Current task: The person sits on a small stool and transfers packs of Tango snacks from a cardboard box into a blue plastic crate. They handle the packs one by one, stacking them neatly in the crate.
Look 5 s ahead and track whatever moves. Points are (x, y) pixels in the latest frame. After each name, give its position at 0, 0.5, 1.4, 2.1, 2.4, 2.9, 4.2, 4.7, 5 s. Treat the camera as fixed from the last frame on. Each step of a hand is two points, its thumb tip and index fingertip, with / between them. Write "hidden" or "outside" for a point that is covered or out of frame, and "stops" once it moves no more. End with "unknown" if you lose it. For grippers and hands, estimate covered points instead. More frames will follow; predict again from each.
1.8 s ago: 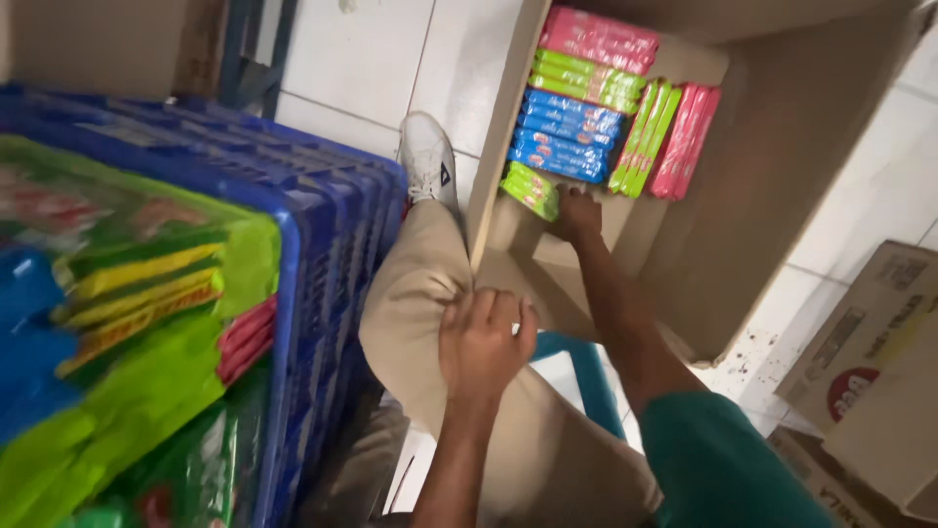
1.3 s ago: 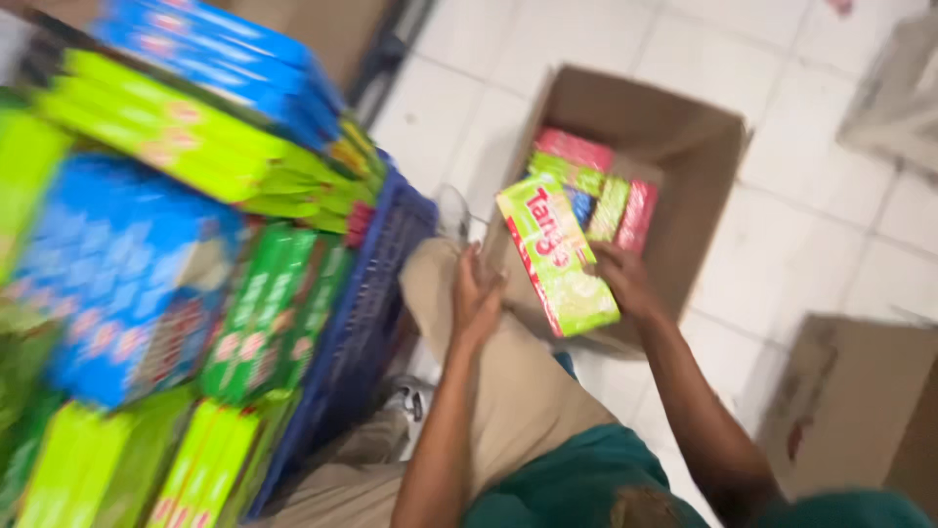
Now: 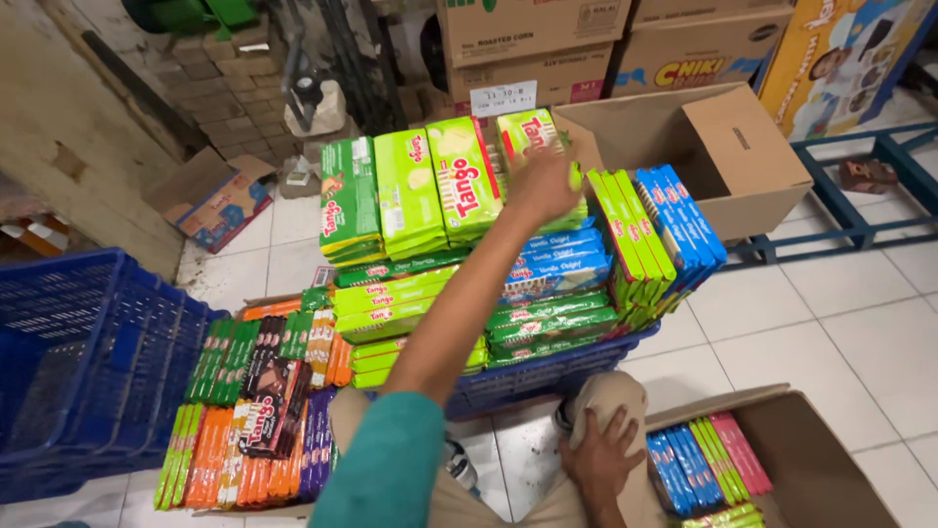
lime green Tango wafer packs: (538, 164) (530, 163) hidden hidden hidden (487, 134) stops
blue Tango wafer packs: (667, 472) (667, 472) (667, 472) (674, 459) (715, 476) (644, 390) (553, 130) (540, 124) (547, 122)
left hand: (597, 189)/(582, 140) (572, 236)/(581, 190) (650, 449)/(646, 436) (652, 435)/(654, 424) (635, 439)/(638, 421) (620, 413)/(604, 366) (590, 195)/(610, 166) (588, 205)/(604, 160) (655, 290)/(654, 281)
right hand: (560, 441)/(591, 409) (565, 442)/(594, 413) (641, 503)/(667, 488) (659, 476)/(684, 459) (727, 490)/(734, 490) (679, 434)/(673, 407) (539, 416)/(574, 385) (538, 412)/(572, 382) (541, 402)/(571, 380)

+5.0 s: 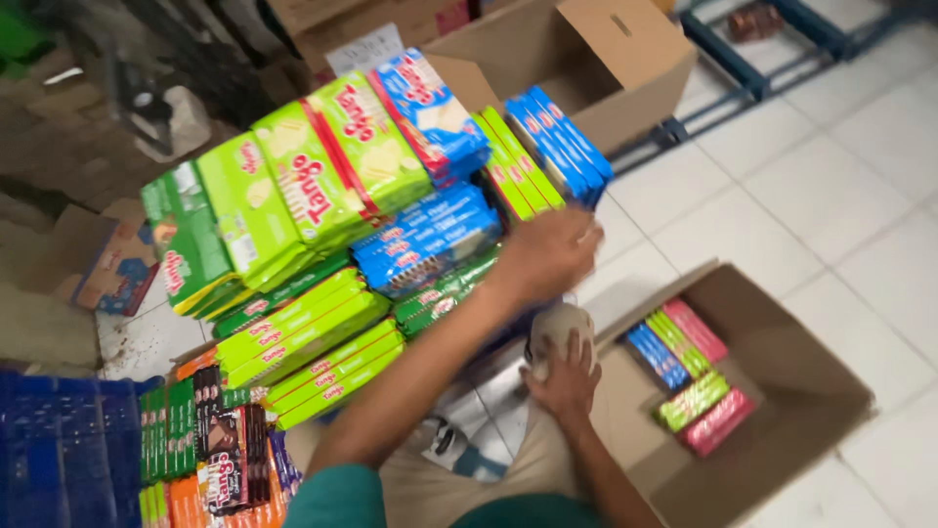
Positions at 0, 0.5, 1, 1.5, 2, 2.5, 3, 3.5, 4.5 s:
blue Tango wafer packs: (657, 356) (657, 356) (656, 362) (652, 354) (663, 355) (564, 312) (317, 158) (224, 134) (171, 111)
left hand: (595, 245)/(591, 237) (600, 403)/(592, 387) (634, 392)/(607, 374) (633, 385)/(611, 368) (611, 349)/(604, 314) (560, 365)/(542, 267) (302, 236)/(273, 128) (204, 171)/(198, 92) (554, 359)/(569, 331)
right hand: (523, 372)/(545, 339) (640, 417)/(654, 414) (652, 369)/(662, 353) (646, 373)/(668, 359) (669, 362)/(697, 358) (613, 346)/(605, 312) (524, 380)/(544, 336) (526, 380)/(548, 341) (574, 354)/(588, 338)

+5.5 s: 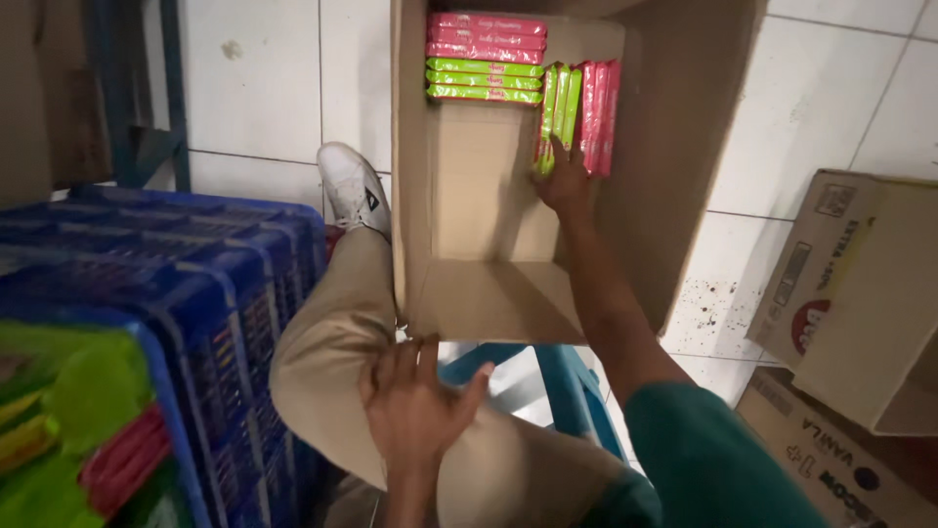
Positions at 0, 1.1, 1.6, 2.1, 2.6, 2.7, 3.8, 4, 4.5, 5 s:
lime green Tango wafer packs: (557, 117) (428, 325) outside outside outside outside hidden hidden hidden outside
pink Tango wafer packs: (598, 117) (598, 117) (598, 117) (598, 117) (598, 117) (598, 117) (568, 124) (567, 109) (509, 202) outside
left hand: (488, 366)/(437, 342) outside/(295, 456) unknown
right hand: (530, 172)/(553, 132) (424, 499)/(467, 384) (354, 431)/(313, 369) (346, 421)/(310, 362) (346, 442)/(305, 381) (347, 438)/(307, 380) (543, 174)/(574, 139) (541, 152)/(588, 107) (520, 212)/(533, 184) outside

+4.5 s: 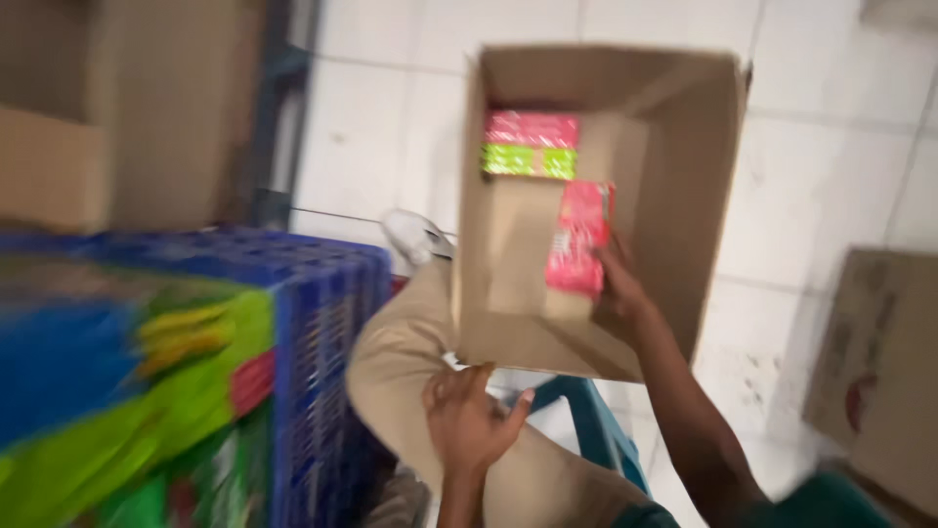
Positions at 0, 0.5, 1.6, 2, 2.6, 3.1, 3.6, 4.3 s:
pink Tango wafer packs: (580, 236) (397, 492) outside outside outside stops
lime green Tango wafer packs: (529, 161) (529, 161) (529, 161) (529, 161) (529, 161) (529, 161) (529, 161) (497, 162)
left hand: (529, 394)/(494, 367) outside/(306, 516) outside outside outside (464, 346)/(454, 337) (487, 349)/(445, 310) (468, 331)/(428, 304)
right hand: (589, 246)/(600, 227) outside/(444, 442) (424, 415)/(397, 363) (426, 416)/(394, 367) (438, 346)/(430, 322) (551, 254)/(557, 231) (537, 181)/(529, 148) (516, 196)/(529, 157)

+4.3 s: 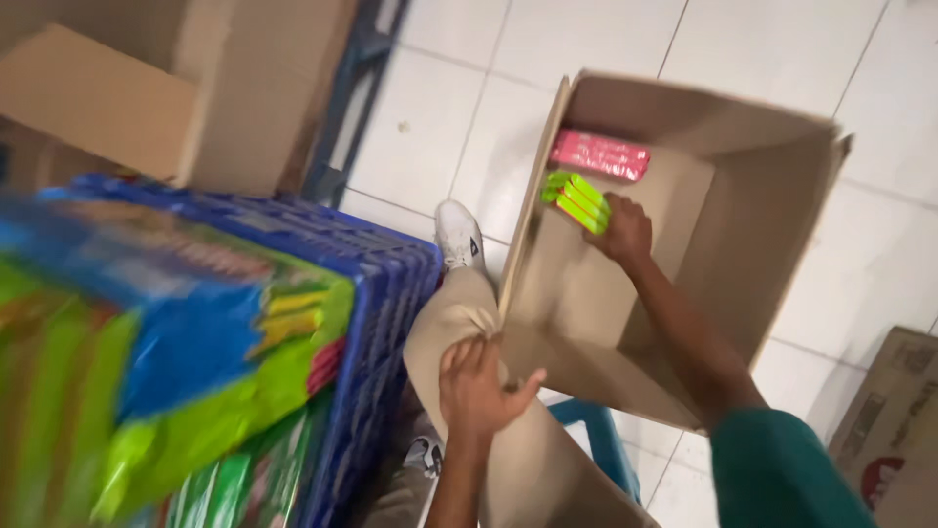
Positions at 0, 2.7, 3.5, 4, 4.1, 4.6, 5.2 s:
lime green Tango wafer packs: (577, 201) outside stops
pink Tango wafer packs: (599, 154) (599, 154) (599, 154) (587, 157) (589, 158) (576, 181) (418, 425)
left hand: (541, 371)/(503, 335) outside (493, 362)/(476, 340) (520, 344)/(480, 318) (520, 333)/(485, 319) (499, 338)/(463, 322) (393, 459)/(345, 376)
right hand: (584, 234)/(604, 198) (423, 340)/(398, 302) (573, 274)/(585, 256) (585, 171)/(587, 142) (584, 172)/(580, 140) (566, 192)/(600, 178) (451, 406)/(467, 347)

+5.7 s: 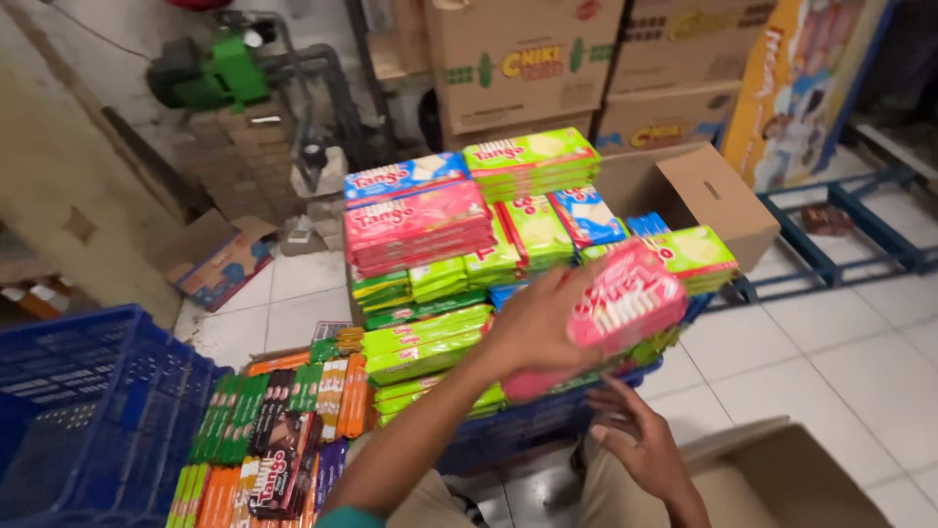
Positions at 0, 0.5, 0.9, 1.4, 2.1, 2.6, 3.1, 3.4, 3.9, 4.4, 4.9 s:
pink Tango wafer packs: (608, 315) (601, 176) (566, 196) (549, 186) hidden hidden hidden hidden hidden hidden hidden
left hand: (603, 359)/(606, 258) (592, 210)/(613, 132) (562, 214)/(569, 194) (540, 248)/(544, 210) outside/(397, 526) outside outside outside outside outside outside
right hand: (594, 429)/(602, 376) (587, 488)/(600, 443) (584, 489)/(599, 449) (583, 476)/(594, 437) outside outside outside outside outside outside outside

